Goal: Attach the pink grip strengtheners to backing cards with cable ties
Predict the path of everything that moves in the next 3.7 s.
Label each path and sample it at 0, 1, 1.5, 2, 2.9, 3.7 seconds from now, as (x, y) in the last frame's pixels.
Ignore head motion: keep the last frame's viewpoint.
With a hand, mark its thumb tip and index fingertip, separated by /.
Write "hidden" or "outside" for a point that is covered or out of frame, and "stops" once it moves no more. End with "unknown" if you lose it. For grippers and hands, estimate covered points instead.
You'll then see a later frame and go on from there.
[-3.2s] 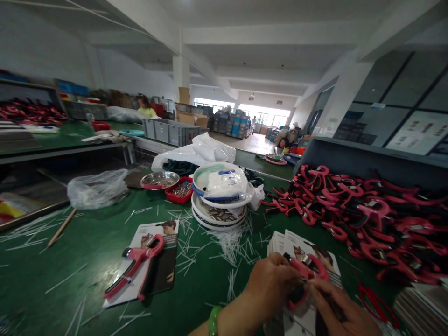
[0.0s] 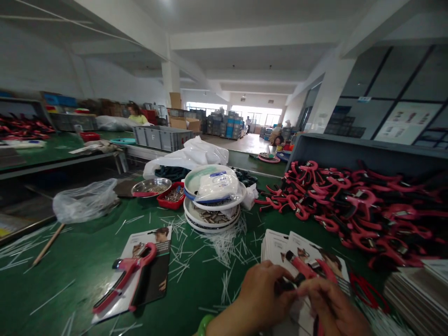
pink grip strengthener: (310, 272) (317, 279) (317, 280) (322, 280) (322, 278) (325, 277)
printed backing card: (316, 264) (313, 307) (331, 310) (337, 307) (335, 316) (338, 315)
red scissors: (365, 291) (365, 291) (365, 291) (364, 299) (360, 321) (345, 314)
left hand: (297, 296)/(295, 283) (295, 291)/(290, 280) (287, 307)/(301, 298) (312, 292)/(306, 295) (310, 285)/(311, 294) (313, 282)/(310, 294)

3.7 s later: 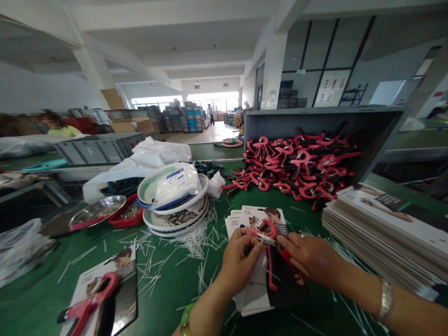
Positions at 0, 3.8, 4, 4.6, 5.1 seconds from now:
pink grip strengthener: (266, 236) (76, 290) stops
printed backing card: (277, 261) (106, 276) stops
red scissors: (288, 256) (308, 237) stops
printed backing card: hidden (261, 254) (261, 253) (257, 260) (250, 256)
left hand: (261, 243)/(260, 254) (233, 243)/(230, 244) (233, 240)/(229, 234) (242, 242)/(235, 232) (237, 246)/(232, 239)

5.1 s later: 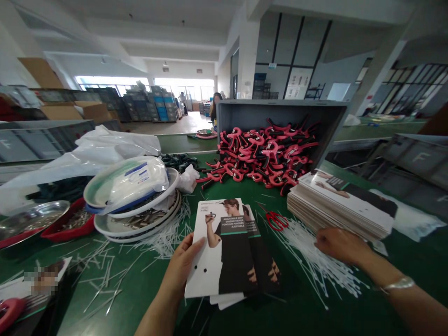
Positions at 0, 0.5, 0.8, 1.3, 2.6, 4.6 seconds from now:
printed backing card: (221, 247) (219, 248) (220, 248) (228, 250) (221, 249) (206, 231)
white cable tie: hidden hidden hidden (269, 215) (245, 267) hidden
left hand: (207, 240)/(204, 233) (204, 242)/(201, 234) (204, 243)/(201, 235) (210, 245)/(203, 229) (206, 249)/(189, 226) (201, 234)/(205, 223)
right hand: (314, 240)/(317, 245) (313, 243)/(314, 251) (315, 236)/(315, 245) (280, 238)/(277, 235) (295, 280)/(273, 274) (219, 219)/(217, 227)

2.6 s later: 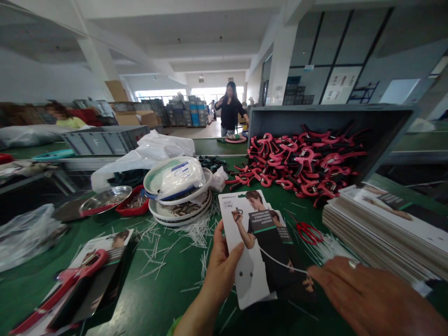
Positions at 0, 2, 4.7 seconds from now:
printed backing card: (255, 245) (240, 227) (272, 234)
left hand: (244, 241)/(225, 219) (236, 229)/(239, 219) (257, 236)/(251, 217)
right hand: (338, 286)/(312, 277) (253, 217)/(250, 225) unknown

